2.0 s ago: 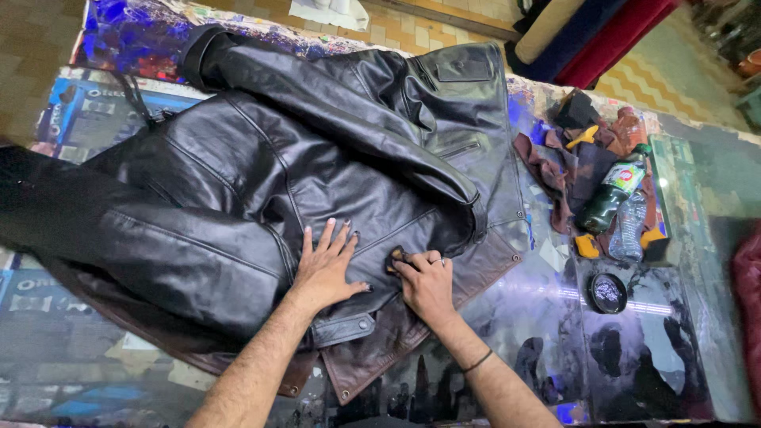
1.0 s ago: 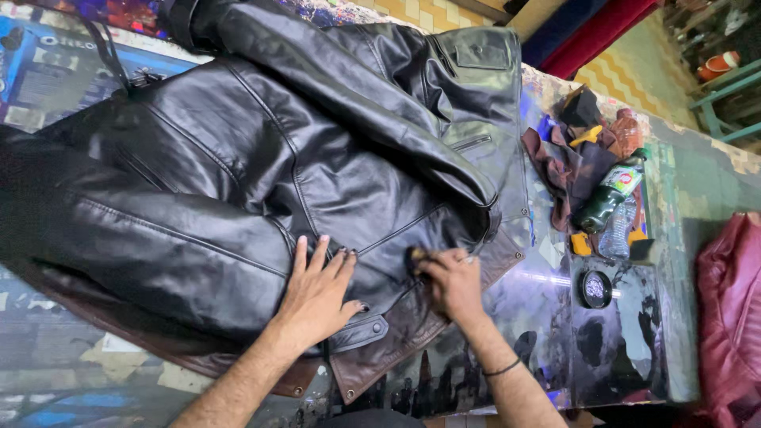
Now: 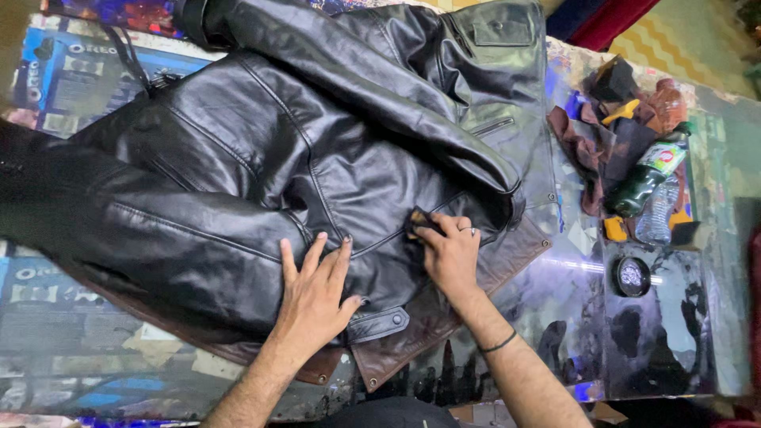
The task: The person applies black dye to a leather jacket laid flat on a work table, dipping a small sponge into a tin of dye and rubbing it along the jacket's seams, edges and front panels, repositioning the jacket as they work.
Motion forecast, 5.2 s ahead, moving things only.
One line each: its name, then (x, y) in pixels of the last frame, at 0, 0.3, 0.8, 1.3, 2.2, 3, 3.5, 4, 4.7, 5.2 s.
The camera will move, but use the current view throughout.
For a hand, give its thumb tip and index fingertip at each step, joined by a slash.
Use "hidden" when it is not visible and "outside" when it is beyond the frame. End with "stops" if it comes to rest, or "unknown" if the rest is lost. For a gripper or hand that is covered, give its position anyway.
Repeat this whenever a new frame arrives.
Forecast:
black leather jacket: (321, 178) (321, 178) (321, 178) (321, 178) (322, 176) (325, 183) (331, 162) stops
small dye-stained sponge: (417, 224) (381, 238) (379, 236) (428, 239) (465, 249) (486, 189) (442, 215) (413, 226) (352, 260) (401, 263)
left hand: (359, 301)/(343, 240) (348, 312)/(323, 246) (346, 314)/(320, 247) (344, 314)/(321, 246) (519, 133)/(519, 107) (519, 137)/(516, 124) (407, 226)/(414, 208) (374, 206)/(387, 176) (361, 196)/(386, 178) (362, 201)/(378, 182)
right hand: (426, 246)/(415, 232) (393, 259)/(383, 249) (395, 256)/(379, 248) (438, 258)/(430, 248) (458, 260)/(467, 248) (484, 206)/(479, 195) (465, 221)/(452, 213) (428, 241)/(414, 237) (374, 265)/(355, 265) (426, 273)/(410, 269)

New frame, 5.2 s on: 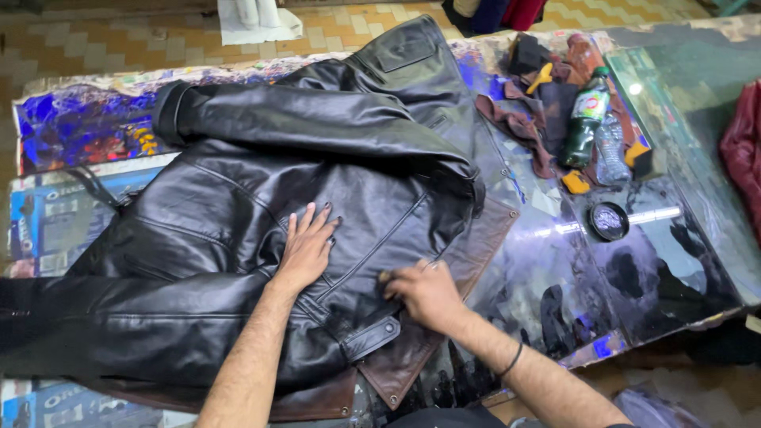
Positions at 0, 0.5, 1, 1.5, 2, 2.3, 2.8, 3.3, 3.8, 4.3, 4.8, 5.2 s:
small dye-stained sponge: (386, 282) (536, 279) (634, 229) (618, 265) (631, 268) (565, 259) (478, 197) (490, 197) (476, 201) (472, 201) (487, 204) (505, 212)
left hand: (333, 238)/(342, 216) (463, 357)/(468, 317) (457, 321)/(459, 295) (449, 321)/(451, 292) (458, 298)/(458, 284) (477, 257)/(474, 237) (473, 262)/(468, 245) (474, 262)/(469, 244) (475, 261)/(470, 244) (475, 262)/(470, 245) (478, 260)/(474, 242) (481, 258)/(477, 241)
right hand: (411, 283)/(396, 284) (537, 288)/(545, 274) (624, 238)/(629, 225) (620, 278)/(618, 268) (623, 287)/(620, 278) (571, 272)/(571, 258) (486, 201)/(474, 197) (497, 201)/(484, 200) (489, 204)/(479, 200) (473, 211)/(470, 201) (492, 211)/(487, 207) (512, 222)/(507, 216)

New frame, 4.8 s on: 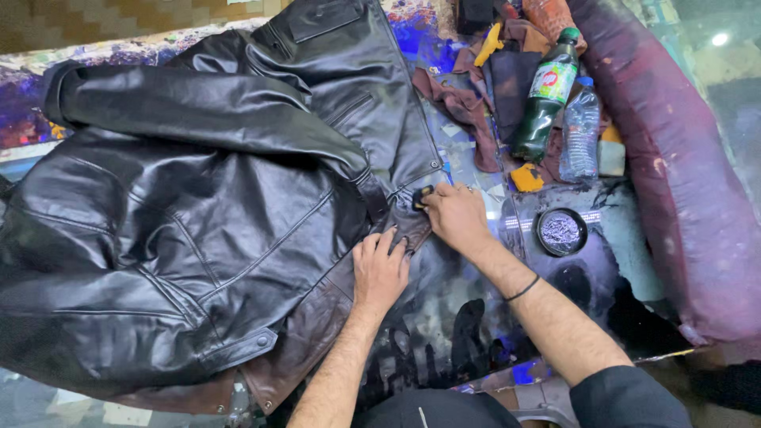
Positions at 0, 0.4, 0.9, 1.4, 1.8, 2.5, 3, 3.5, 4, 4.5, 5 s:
small dye-stained sponge: (423, 197) (446, 208) (436, 207) (454, 185) (457, 204) (453, 206) (428, 214) (430, 204) (414, 197) (416, 200) (382, 238)
left hand: (407, 260)/(405, 240) (409, 258)/(406, 239) (412, 257)/(409, 238) (415, 253)/(411, 237) (415, 251)/(412, 235) (415, 253)/(411, 236) (414, 270)/(411, 249) (409, 267)/(411, 251) (371, 229)/(370, 200) (388, 260)/(376, 226) (390, 261)/(361, 223)
right hand: (428, 206)/(424, 202) (453, 220)/(449, 212) (448, 223)/(436, 215) (455, 192)/(451, 183) (468, 201)/(462, 196) (467, 220)/(456, 210) (449, 219)/(435, 216) (440, 214)/(435, 207) (417, 207)/(419, 199) (412, 217)/(418, 201) (389, 234)/(383, 229)

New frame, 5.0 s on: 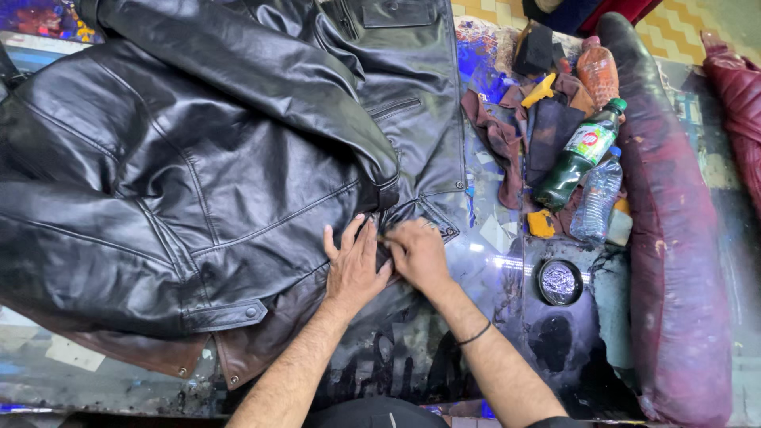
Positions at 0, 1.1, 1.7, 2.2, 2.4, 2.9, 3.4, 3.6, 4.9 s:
small dye-stained sponge: (388, 241) (421, 224) (363, 294) (361, 293) (364, 294) (360, 295) (385, 279) (403, 222) (398, 230)
left hand: (389, 266)/(372, 221) (369, 250)/(358, 221) (365, 212)/(357, 169) (355, 206)/(339, 194) (362, 217)/(349, 223) (354, 213)/(375, 199) (366, 241)/(371, 217) (361, 235)/(372, 217) (347, 248)/(366, 215)
right hand: (396, 239)/(392, 233) (414, 239)/(421, 228) (355, 310)/(361, 292) (353, 301)/(358, 287) (359, 303)/(362, 288) (353, 307)/(358, 292) (379, 285)/(382, 275) (399, 238)/(404, 224) (395, 244)/(393, 234)

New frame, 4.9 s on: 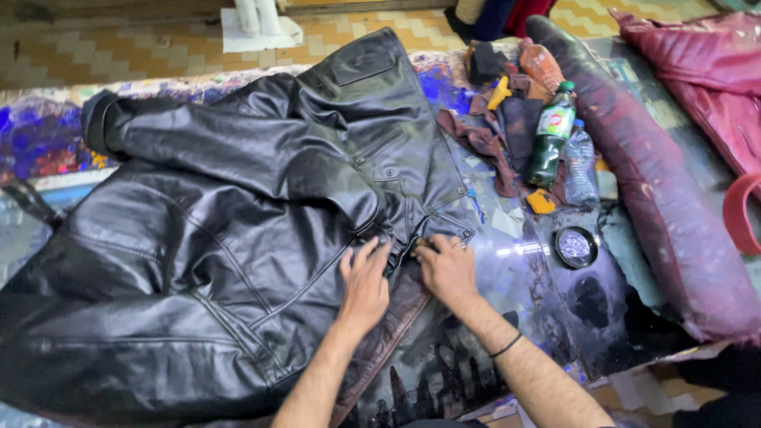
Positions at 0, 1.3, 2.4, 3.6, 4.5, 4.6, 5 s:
small dye-stained sponge: (420, 247) (534, 248) (583, 303) (459, 248) (441, 280) (446, 274) (426, 300)
left hand: (381, 277)/(389, 242) (384, 356)/(381, 327) (373, 369)/(369, 348) (403, 348)/(402, 324) stops
right hand: (421, 260)/(416, 252) (531, 265)/(529, 257) (593, 318)/(589, 309) (472, 261)/(462, 256) (462, 290)/(447, 283) (461, 289)/(449, 282) (448, 308)/(432, 301)

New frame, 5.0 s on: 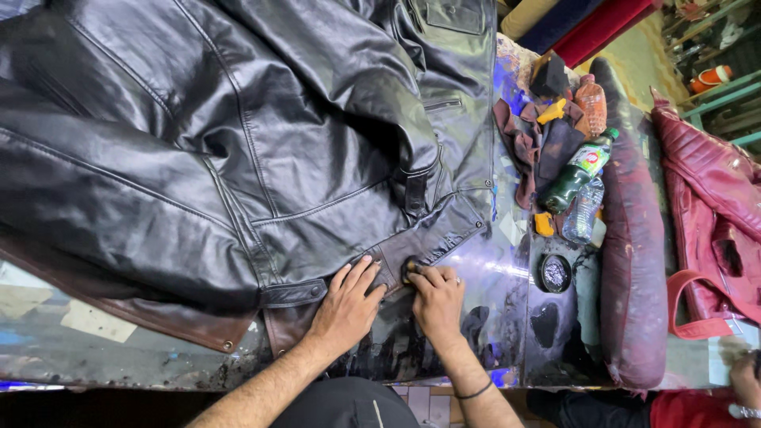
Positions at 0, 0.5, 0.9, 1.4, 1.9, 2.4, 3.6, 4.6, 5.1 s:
small dye-stained sponge: (413, 269) (401, 276) (417, 268) (408, 275) (416, 262) (443, 245) (421, 240) (388, 242) (381, 243)
left hand: (377, 306)/(383, 285) (376, 303)/(380, 287) (375, 305)/(380, 285) (370, 305)/(376, 288) (365, 308)/(369, 290) (365, 309)/(367, 291) (368, 307)/(371, 284) stops
right hand: (430, 283)/(419, 272) (418, 293)/(409, 280) (419, 290)/(412, 280) (408, 290)/(409, 278) (417, 269)/(417, 267) (442, 249)/(445, 246) (416, 254)/(420, 247) (395, 249)/(397, 243) (387, 251)/(390, 245)

